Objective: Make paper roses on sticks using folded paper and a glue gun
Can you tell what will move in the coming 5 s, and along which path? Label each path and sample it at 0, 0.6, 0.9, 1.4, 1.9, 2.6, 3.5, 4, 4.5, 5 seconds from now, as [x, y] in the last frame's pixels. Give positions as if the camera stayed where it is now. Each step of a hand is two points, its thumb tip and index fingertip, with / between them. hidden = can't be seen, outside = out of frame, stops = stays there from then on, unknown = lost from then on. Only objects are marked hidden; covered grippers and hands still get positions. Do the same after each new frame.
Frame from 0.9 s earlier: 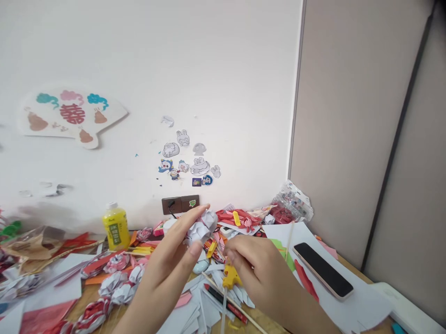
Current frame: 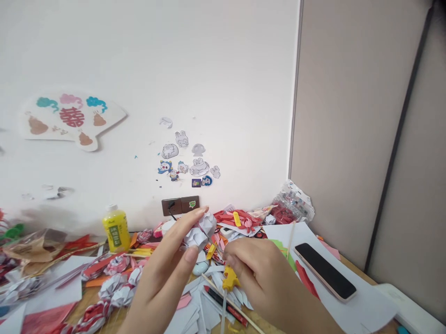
white and pink paper rose with wire: [199, 232] [201, 233] [199, 233] [191, 228] [196, 236] [204, 245] [183, 248] [196, 249] [184, 245] [172, 241]
left hand: [197, 239]/[203, 213] [199, 248]/[208, 217] [200, 246]/[201, 211] [187, 237]/[183, 213] [193, 250]/[195, 221] [203, 257]/[208, 229] [173, 245]/[181, 222] [181, 248]/[191, 227] unknown
right hand: [233, 258]/[241, 273] [236, 260]/[243, 276] [237, 260]/[243, 278] [240, 245]/[239, 262] [244, 250]/[245, 272] [222, 248]/[219, 231] [252, 231]/[241, 217] [215, 264]/[217, 273] [282, 205]/[285, 232] [253, 248]/[248, 219]

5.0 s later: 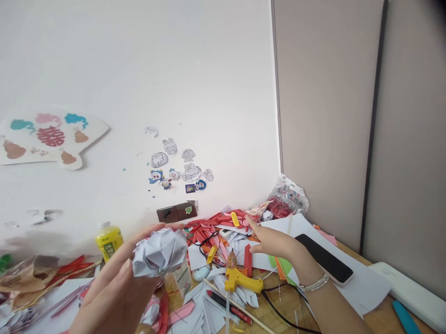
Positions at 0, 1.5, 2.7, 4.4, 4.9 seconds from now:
white and pink paper rose with wire: [160, 252] [160, 239] [178, 236] [181, 243] [178, 239]
left hand: [142, 245]/[154, 229] [142, 235]/[159, 218] [182, 243]/[182, 219] [178, 259]/[166, 229] [155, 248]/[163, 222]
right hand: [251, 247]/[243, 218] [248, 225]/[241, 228] [207, 259]/[200, 272] [226, 253]/[224, 279] [222, 254]/[213, 262]

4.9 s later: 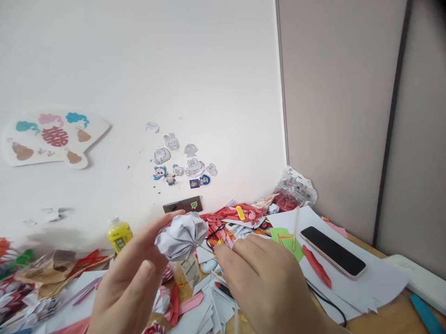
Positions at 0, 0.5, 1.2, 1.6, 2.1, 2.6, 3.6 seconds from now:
white and pink paper rose with wire: [181, 237] [181, 236] [175, 247] [176, 246] [173, 255] [176, 247] [176, 243]
left hand: [157, 246]/[165, 219] [167, 254]/[169, 253] [174, 262]/[164, 224] [170, 260]/[152, 226] [171, 272]/[163, 236] [166, 266]/[170, 229] [173, 253]/[188, 227]
right hand: [228, 252]/[219, 259] [229, 255]/[217, 259] [234, 260]/[215, 272] [233, 262]/[217, 276] [229, 262]/[222, 291] [225, 261]/[220, 285] [231, 255]/[223, 238]

